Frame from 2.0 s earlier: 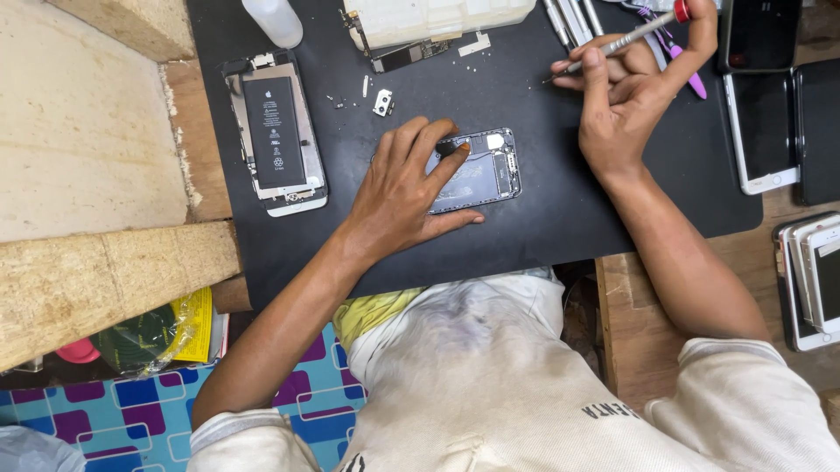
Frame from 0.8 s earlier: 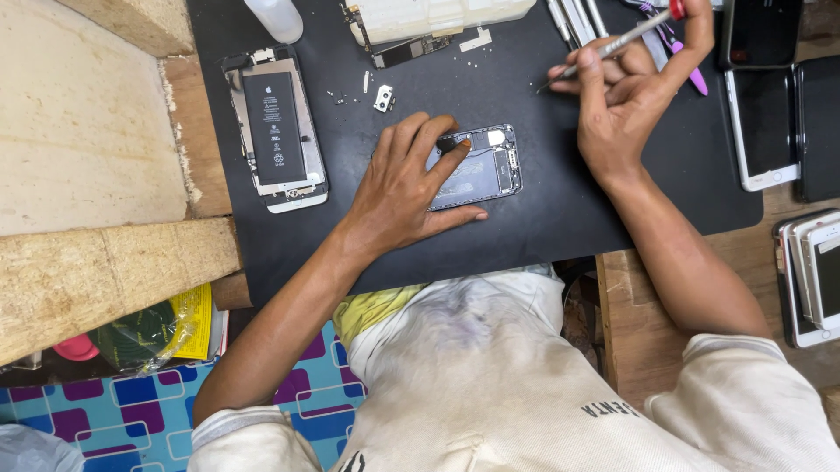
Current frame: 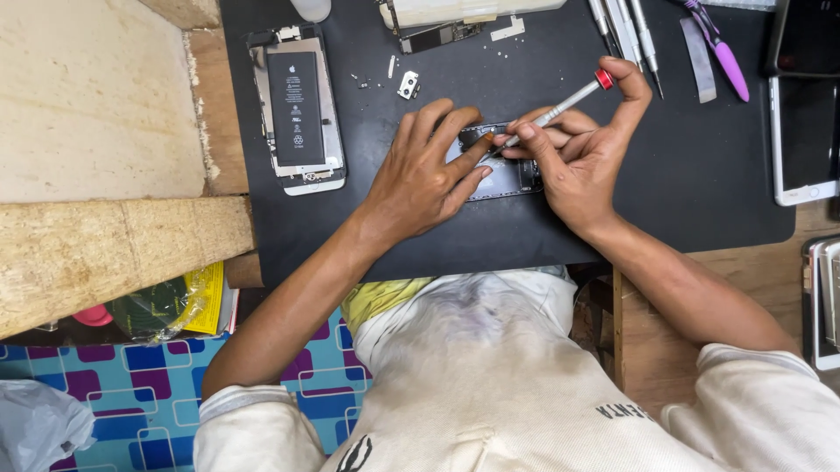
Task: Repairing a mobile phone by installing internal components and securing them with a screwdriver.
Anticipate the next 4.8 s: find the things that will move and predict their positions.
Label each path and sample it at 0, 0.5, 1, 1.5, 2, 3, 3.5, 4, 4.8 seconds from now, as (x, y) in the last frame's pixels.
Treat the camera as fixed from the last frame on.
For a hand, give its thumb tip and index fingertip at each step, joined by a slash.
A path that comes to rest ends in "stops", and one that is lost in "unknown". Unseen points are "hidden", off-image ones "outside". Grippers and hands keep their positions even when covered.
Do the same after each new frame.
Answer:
red-capped precision screwdriver: (549, 117) (548, 116) (548, 118) (559, 115) (593, 102) (581, 102) (568, 103) (567, 108) (661, 34)
right hand: (522, 122)/(595, 74) (519, 124)/(590, 75) (518, 126)/(591, 78) (530, 121)/(610, 73) (567, 107)/(638, 76) (558, 106)/(624, 73) (557, 107)/(598, 71) (541, 110)/(592, 85) (645, 22)/outside

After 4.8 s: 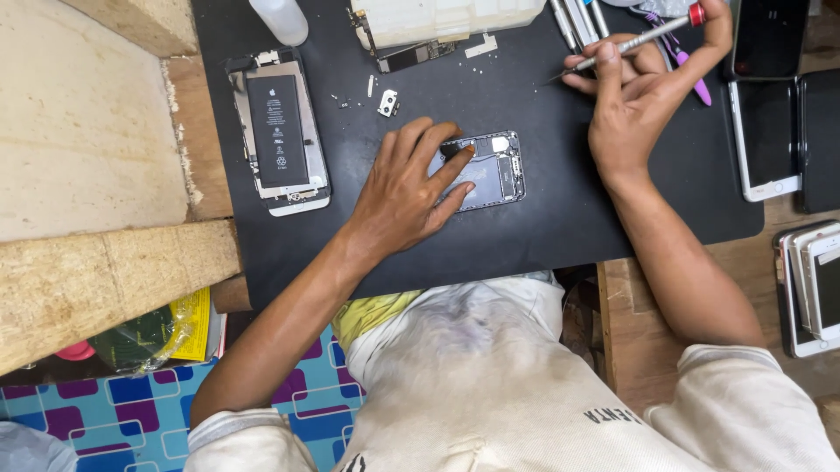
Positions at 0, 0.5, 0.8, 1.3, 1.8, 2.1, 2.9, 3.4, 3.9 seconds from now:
red-capped precision screwdriver: (623, 47) (608, 47) (614, 46) (616, 45) (597, 67) (526, 113) (506, 122) (488, 128) (488, 121)
right hand: (608, 36)/(704, 7) (589, 41)/(679, 5) (596, 37)/(686, 2) (597, 35)/(689, 2) (571, 64)/(672, 21) (501, 122)/(558, 85) (491, 131)/(529, 96) (475, 137)/(491, 99) (470, 128)/(488, 92)

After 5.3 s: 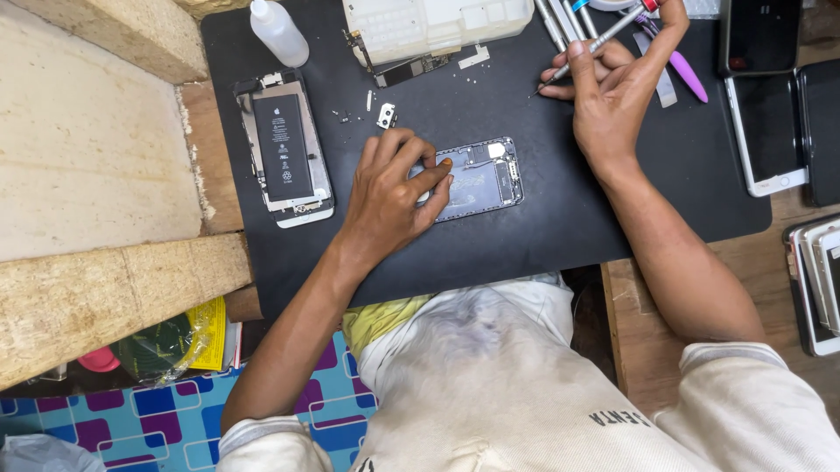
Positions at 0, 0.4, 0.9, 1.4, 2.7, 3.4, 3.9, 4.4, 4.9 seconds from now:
red-capped precision screwdriver: (598, 42) (598, 40) (531, 105) (508, 131) (480, 155) (599, 50) (529, 167) (530, 173) (537, 165)
left hand: (448, 169)/(444, 169) (449, 169)/(444, 171) (446, 172)/(442, 170) (445, 170)/(442, 168) (443, 177)/(441, 178) (468, 193)/(452, 168) (478, 204)/(471, 156) (473, 181)/(472, 166) (468, 165)/(466, 164)
right hand: (578, 42)/outside (576, 42)/outside (503, 116)/(565, 62) (484, 142)/(526, 100) (467, 159)/(477, 137) (578, 52)/outside (520, 179)/(501, 156) (510, 182)/(498, 148) (525, 161)/(503, 151)

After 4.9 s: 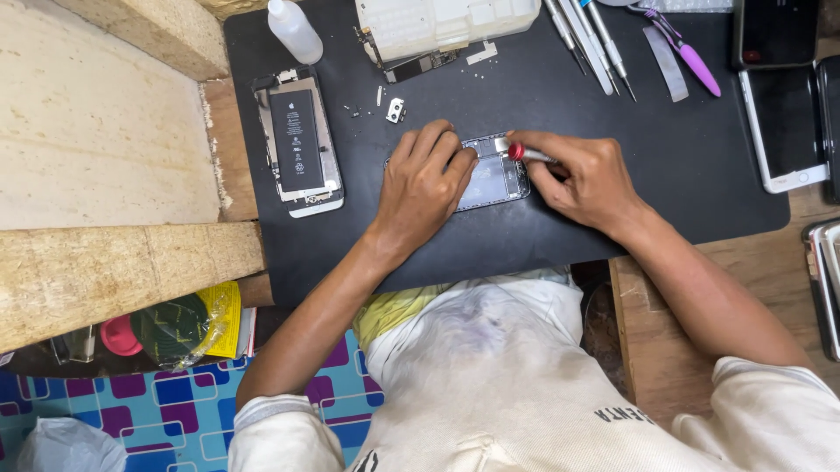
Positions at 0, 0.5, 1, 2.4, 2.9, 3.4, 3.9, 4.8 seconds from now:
red-capped precision screwdriver: (541, 156) (529, 169) (523, 172) (498, 176) (513, 181) (652, 102) (628, 85) (624, 91)
left hand: (473, 156)/(471, 155) (468, 156)/(470, 158) (466, 156)/(466, 159) (473, 200)/(452, 165) (471, 193)/(450, 166) (462, 220)/(449, 171) (424, 240)/(399, 230) (437, 225)/(387, 184)
right hand: (529, 153)/(507, 142) (522, 164)/(502, 152) (520, 164)/(504, 155) (501, 173)/(469, 153) (506, 176)/(478, 156) (650, 99)/(645, 93) (626, 81)/(636, 69) (613, 90)/(623, 73)

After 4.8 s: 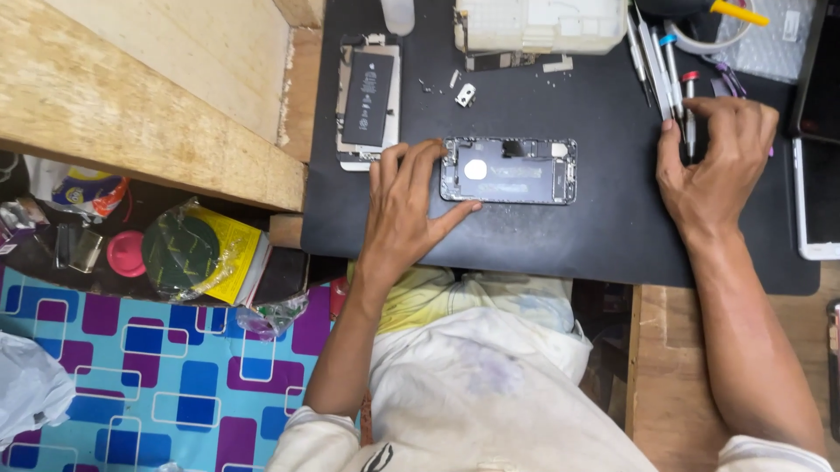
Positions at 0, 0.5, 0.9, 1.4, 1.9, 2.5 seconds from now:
right hand: (675, 121)/(688, 107) (669, 116)/(683, 103) (615, 158)/(631, 128) (570, 197)/(582, 164) (574, 195)/(582, 174) (572, 198)/(581, 181)

